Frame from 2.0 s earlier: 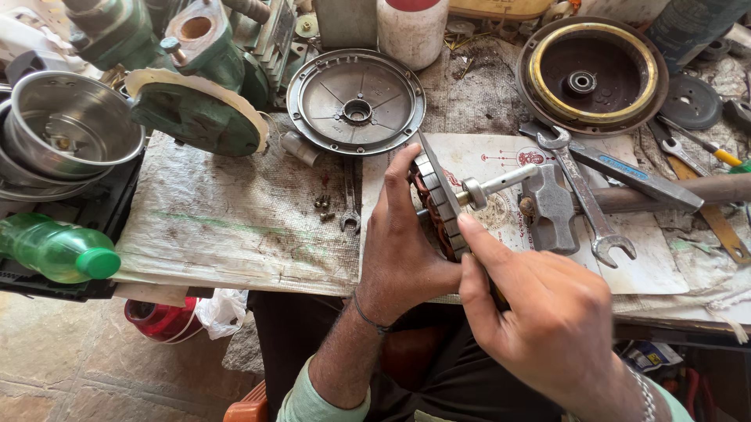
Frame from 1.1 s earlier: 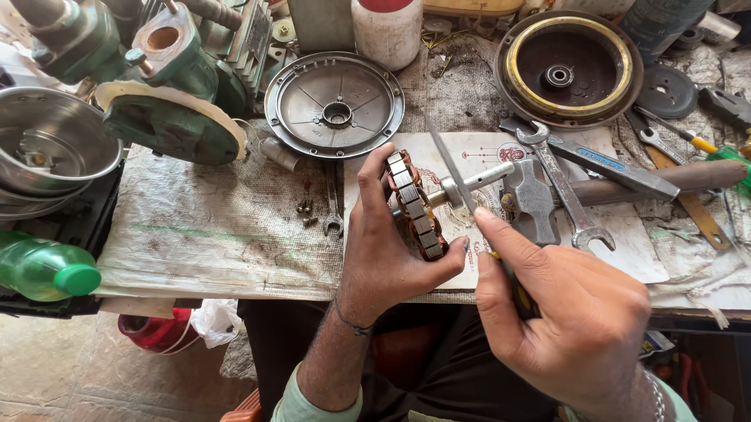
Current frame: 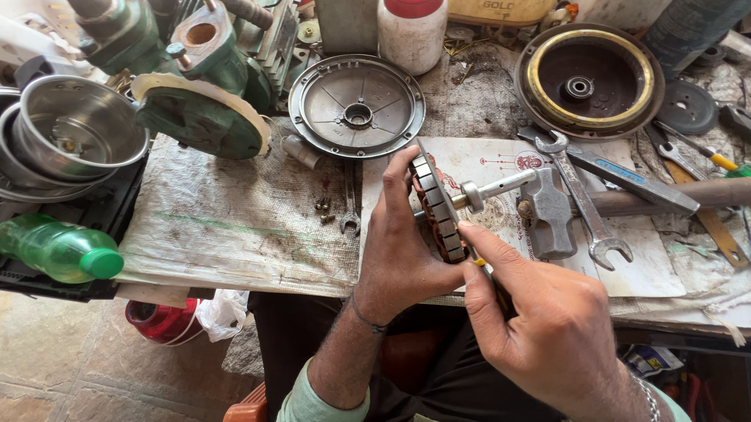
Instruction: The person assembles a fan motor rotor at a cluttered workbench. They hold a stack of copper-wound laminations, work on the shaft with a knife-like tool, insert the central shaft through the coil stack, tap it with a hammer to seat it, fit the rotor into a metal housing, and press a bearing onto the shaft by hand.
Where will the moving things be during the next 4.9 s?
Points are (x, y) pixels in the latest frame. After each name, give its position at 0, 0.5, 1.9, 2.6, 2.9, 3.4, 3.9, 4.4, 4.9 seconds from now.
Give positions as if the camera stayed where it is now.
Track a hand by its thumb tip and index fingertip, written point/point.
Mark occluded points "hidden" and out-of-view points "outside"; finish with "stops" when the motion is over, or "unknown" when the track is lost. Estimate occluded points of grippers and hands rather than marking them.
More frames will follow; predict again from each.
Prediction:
copper-wound lamination stack with shaft: (438, 210) (447, 202) (454, 203) (453, 201) (461, 207) (471, 219) (455, 215) stops
metal file with black and yellow handle: (462, 229) (461, 250) (483, 226) (528, 217) (518, 224) (517, 236) (491, 236) (490, 241) (487, 229)
left hand: (483, 251)/(416, 143) (500, 247)/(415, 146) (499, 264)/(423, 137) (512, 260)/(414, 137) (515, 269)/(420, 142) (491, 235)/(471, 195) (469, 224)/(453, 179) (475, 232)/(456, 190) (468, 223)/(455, 185)
right hand: (468, 270)/(468, 222) (471, 276)/(466, 235) (493, 256)/(489, 223) (536, 255)/(541, 217) (524, 265)/(530, 219) (526, 278)/(526, 233) (496, 284)/(497, 231) (500, 287)/(501, 237) (497, 276)/(493, 228)

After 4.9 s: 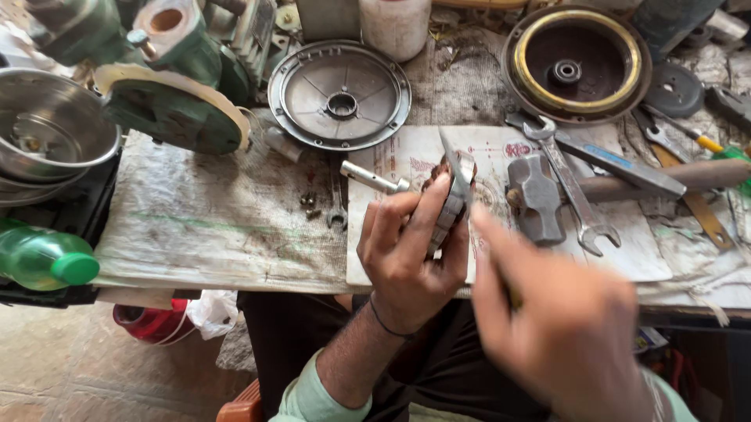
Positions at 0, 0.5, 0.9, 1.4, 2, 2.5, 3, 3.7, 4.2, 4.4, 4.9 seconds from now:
metal file with black and yellow handle: (476, 219) (516, 203) (477, 214) (480, 227) (477, 228) (471, 227) (463, 225) (464, 231) (460, 228) (468, 232) (496, 257)
left hand: (457, 214)/(443, 175) (462, 217)/(444, 176) (459, 206)/(428, 182) (457, 210)/(433, 186) (440, 217)/(425, 192) (451, 224)/(429, 201) (438, 219)/(423, 193) (435, 220)/(420, 199) (444, 223)/(430, 203) (446, 225)/(435, 203) (450, 230)/(441, 213)
right hand: (487, 266)/(482, 218) (524, 242)/(526, 196) (489, 255)/(478, 211) (494, 262)/(485, 221) (494, 266)/(482, 225) (491, 273)/(482, 232) (477, 262)/(465, 218) (490, 278)/(478, 241) (472, 269)/(463, 225) (478, 269)/(468, 221) (512, 289)/(500, 249)

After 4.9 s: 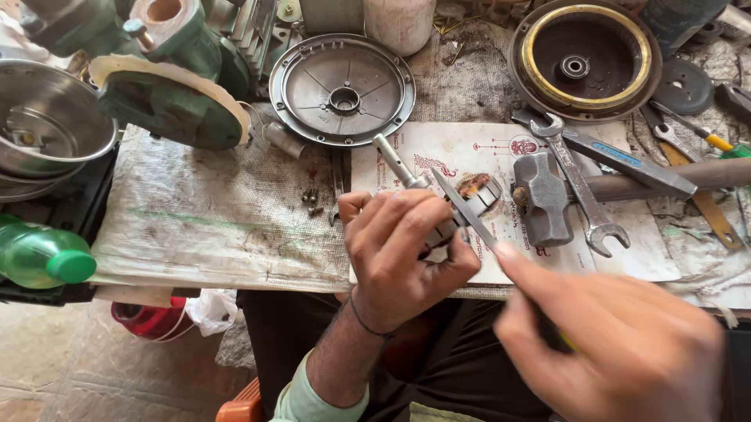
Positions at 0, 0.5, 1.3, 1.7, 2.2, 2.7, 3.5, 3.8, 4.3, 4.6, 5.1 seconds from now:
copper-wound lamination stack with shaft: (456, 212) (459, 217) (442, 210) (439, 207) (431, 204) (428, 205) (427, 203) (430, 203) (427, 206) (428, 193) (418, 194)
metal file with black and yellow handle: (502, 257) (531, 225) (515, 203) (507, 198) (504, 207) (497, 209) (480, 204) (489, 210) (492, 180) (487, 177) (487, 187)
left hand: (455, 229)/(447, 212) (460, 234)/(451, 223) (443, 225)/(436, 194) (435, 220)/(433, 193) (427, 216)/(422, 187) (454, 209)/(423, 193) (459, 213)/(418, 189) (449, 224)/(419, 189) (430, 213)/(412, 175) (445, 204)/(405, 137) (459, 241)/(407, 127)
right hand: (518, 289)/(507, 249) (541, 260)/(543, 211) (511, 232)/(498, 186) (506, 230)/(504, 178) (501, 235)/(506, 182) (498, 234)/(496, 193) (491, 240)/(483, 192) (505, 245)/(491, 193) (506, 197)/(497, 167) (503, 203)/(500, 173) (495, 215)/(490, 173)

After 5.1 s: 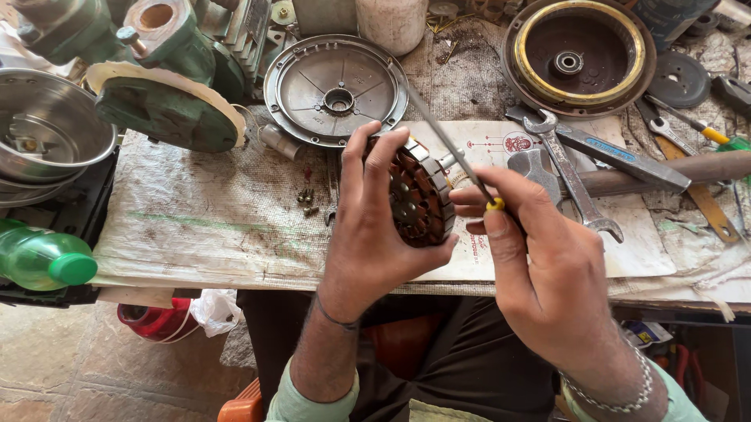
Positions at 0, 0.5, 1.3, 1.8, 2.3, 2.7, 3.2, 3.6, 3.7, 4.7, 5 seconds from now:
copper-wound lamination stack with shaft: (412, 192) (413, 192) (396, 186) (401, 187) (402, 190) (403, 192) (408, 193) (408, 192) (408, 193) (411, 193) (417, 197)
metal file with black and yellow handle: (479, 184) (467, 195) (440, 226) (431, 199) (434, 212) (441, 228) (434, 195) (449, 213) (451, 224) (447, 211) (451, 212)
left hand: (455, 238)/(399, 126) (453, 243)/(398, 124) (436, 233)/(363, 114) (452, 236)/(372, 122) (444, 246)/(373, 126) (451, 241)/(379, 121) (455, 245)/(384, 118) (448, 240)/(379, 117) (449, 239)/(382, 120) (449, 243)/(380, 120) (466, 244)/(397, 126)
right hand: (488, 211)/(481, 170) (474, 221)/(468, 175) (456, 276)/(444, 217) (451, 252)/(441, 199) (453, 264)/(444, 208) (452, 271)/(439, 212) (452, 258)/(445, 206) (461, 267)/(451, 208) (458, 272)/(449, 212) (456, 259)/(445, 200) (465, 270)/(458, 212)

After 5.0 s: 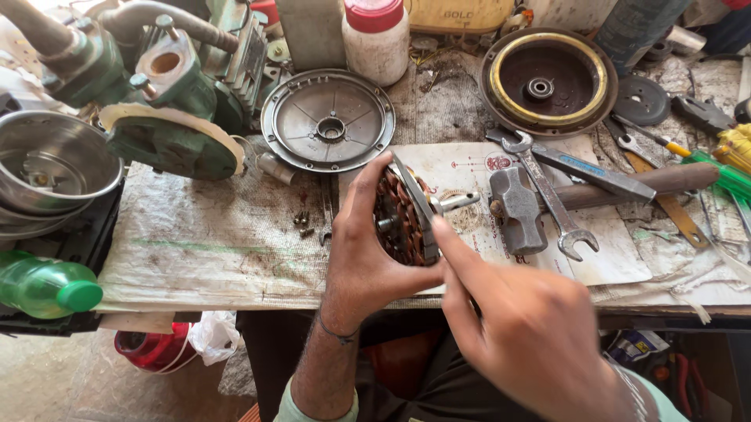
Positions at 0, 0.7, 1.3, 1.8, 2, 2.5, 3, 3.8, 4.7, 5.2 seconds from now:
metal file with black and yellow handle: (438, 227) (438, 220) (438, 224) (442, 225) (448, 241) (433, 222) (440, 227) (438, 220) (441, 225) (442, 225)
right hand: (454, 282)/(444, 228) (451, 270)/(443, 218) (447, 273)/(441, 218) (450, 273)/(443, 220) (457, 279)/(444, 231) (446, 269)/(438, 218) (452, 276)/(443, 224) (452, 271)/(445, 224) (453, 276)/(444, 224) (451, 268)/(442, 216)

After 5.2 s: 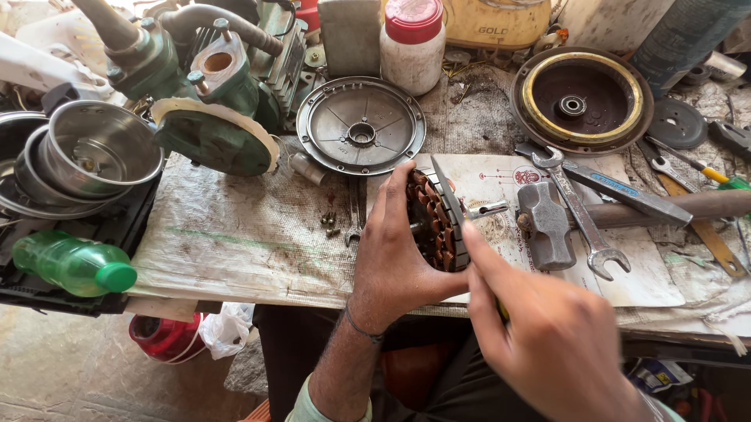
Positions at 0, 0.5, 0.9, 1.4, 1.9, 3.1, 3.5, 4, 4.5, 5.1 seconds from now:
metal file with black and yellow handle: (468, 234) (467, 224) (466, 219) (473, 245) (470, 242) (494, 251) (491, 231) (475, 235) (468, 220) (480, 230)
left hand: (485, 265)/(403, 157) (480, 269)/(403, 155) (482, 272)/(413, 153) (474, 268)/(408, 157) (477, 272)/(406, 158) (484, 276)/(420, 162) (484, 280)/(417, 154) (468, 273)/(408, 158) (449, 293)/(414, 156) (458, 284)/(418, 155)
right hand: (474, 279)/(469, 225) (473, 277)/(471, 224) (472, 274)/(470, 218) (473, 283)/(466, 229) (473, 282)/(465, 222) (489, 279)/(484, 228) (498, 279)/(496, 233) (484, 290)/(479, 232) (474, 276)/(477, 222) (484, 281)/(486, 224)

